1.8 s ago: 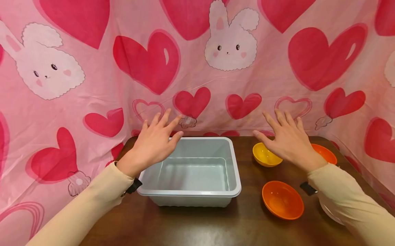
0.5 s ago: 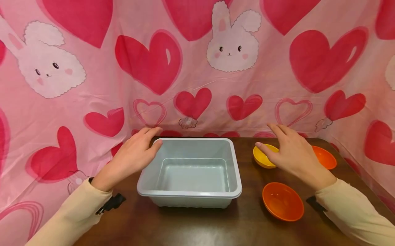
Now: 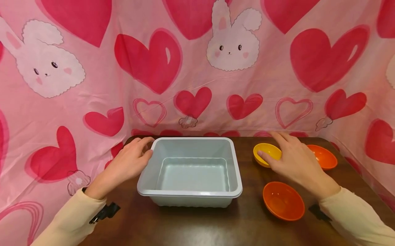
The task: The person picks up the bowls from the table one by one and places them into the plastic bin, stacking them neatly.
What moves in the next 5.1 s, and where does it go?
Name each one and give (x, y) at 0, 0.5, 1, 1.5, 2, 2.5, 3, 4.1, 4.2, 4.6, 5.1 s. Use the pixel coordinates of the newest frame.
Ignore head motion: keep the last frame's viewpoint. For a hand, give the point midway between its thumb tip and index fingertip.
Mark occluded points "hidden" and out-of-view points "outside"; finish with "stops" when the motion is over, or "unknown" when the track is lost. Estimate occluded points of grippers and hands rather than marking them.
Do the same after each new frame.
left hand: (152, 146) (149, 152) (148, 158) stops
right hand: (265, 142) (268, 151) (269, 161) (273, 167) (278, 173) (281, 181) (282, 192) (282, 204) (282, 204) (282, 201) (283, 200)

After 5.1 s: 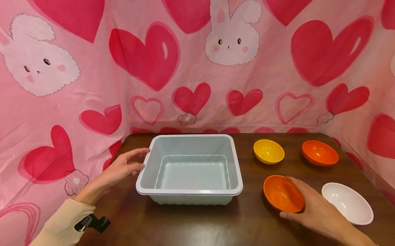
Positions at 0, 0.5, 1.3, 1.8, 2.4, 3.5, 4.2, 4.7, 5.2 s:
small orange plastic bowl: (285, 194) (284, 194) (284, 193) (283, 193) (285, 193) (285, 189) (285, 185) (286, 183) (285, 180)
right hand: (284, 197) (286, 195) (287, 193) (286, 193) (288, 193) (291, 187) (292, 183) (292, 181) (291, 178)

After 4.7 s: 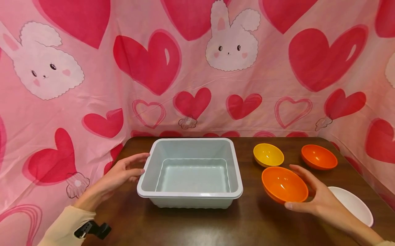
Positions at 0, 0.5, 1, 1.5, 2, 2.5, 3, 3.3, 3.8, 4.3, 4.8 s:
small orange plastic bowl: (285, 186) (284, 183) (283, 177) (280, 169) (272, 162) (261, 156) (251, 150) (245, 148) (233, 146) (221, 144) (209, 142)
right hand: (291, 184) (290, 180) (290, 175) (287, 167) (277, 161) (266, 154) (256, 147) (249, 144) (236, 143) (225, 141) (212, 139)

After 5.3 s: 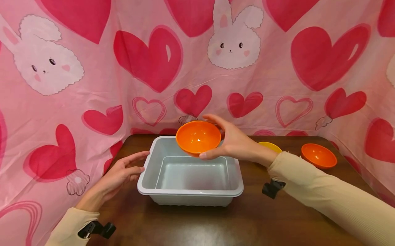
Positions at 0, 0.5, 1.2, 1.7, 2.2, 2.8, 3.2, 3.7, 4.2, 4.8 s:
small orange plastic bowl: (198, 138) (190, 136) (177, 137) (173, 140) (172, 142) (171, 151) (170, 154) (169, 158) (170, 163) (170, 165)
right hand: (200, 135) (190, 133) (178, 133) (172, 136) (172, 140) (172, 149) (171, 153) (171, 157) (172, 162) (173, 165)

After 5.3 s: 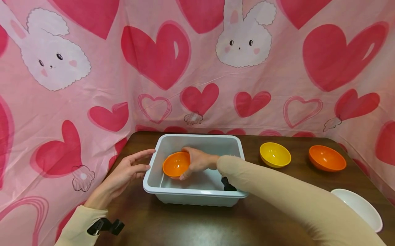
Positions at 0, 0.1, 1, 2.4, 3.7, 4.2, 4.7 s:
right hand: (180, 164) (180, 164) (180, 168) (181, 168) (183, 167) (184, 169) (189, 172)

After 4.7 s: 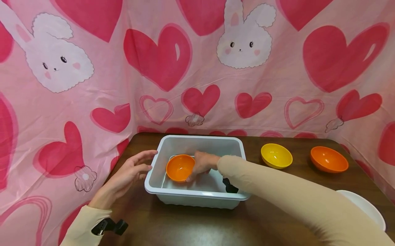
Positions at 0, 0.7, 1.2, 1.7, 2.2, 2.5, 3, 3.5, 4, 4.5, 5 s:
right hand: (190, 173) (192, 167) (190, 164) (195, 163) (204, 164) (209, 166) (220, 167) (233, 169) (245, 174) (252, 177) (264, 177)

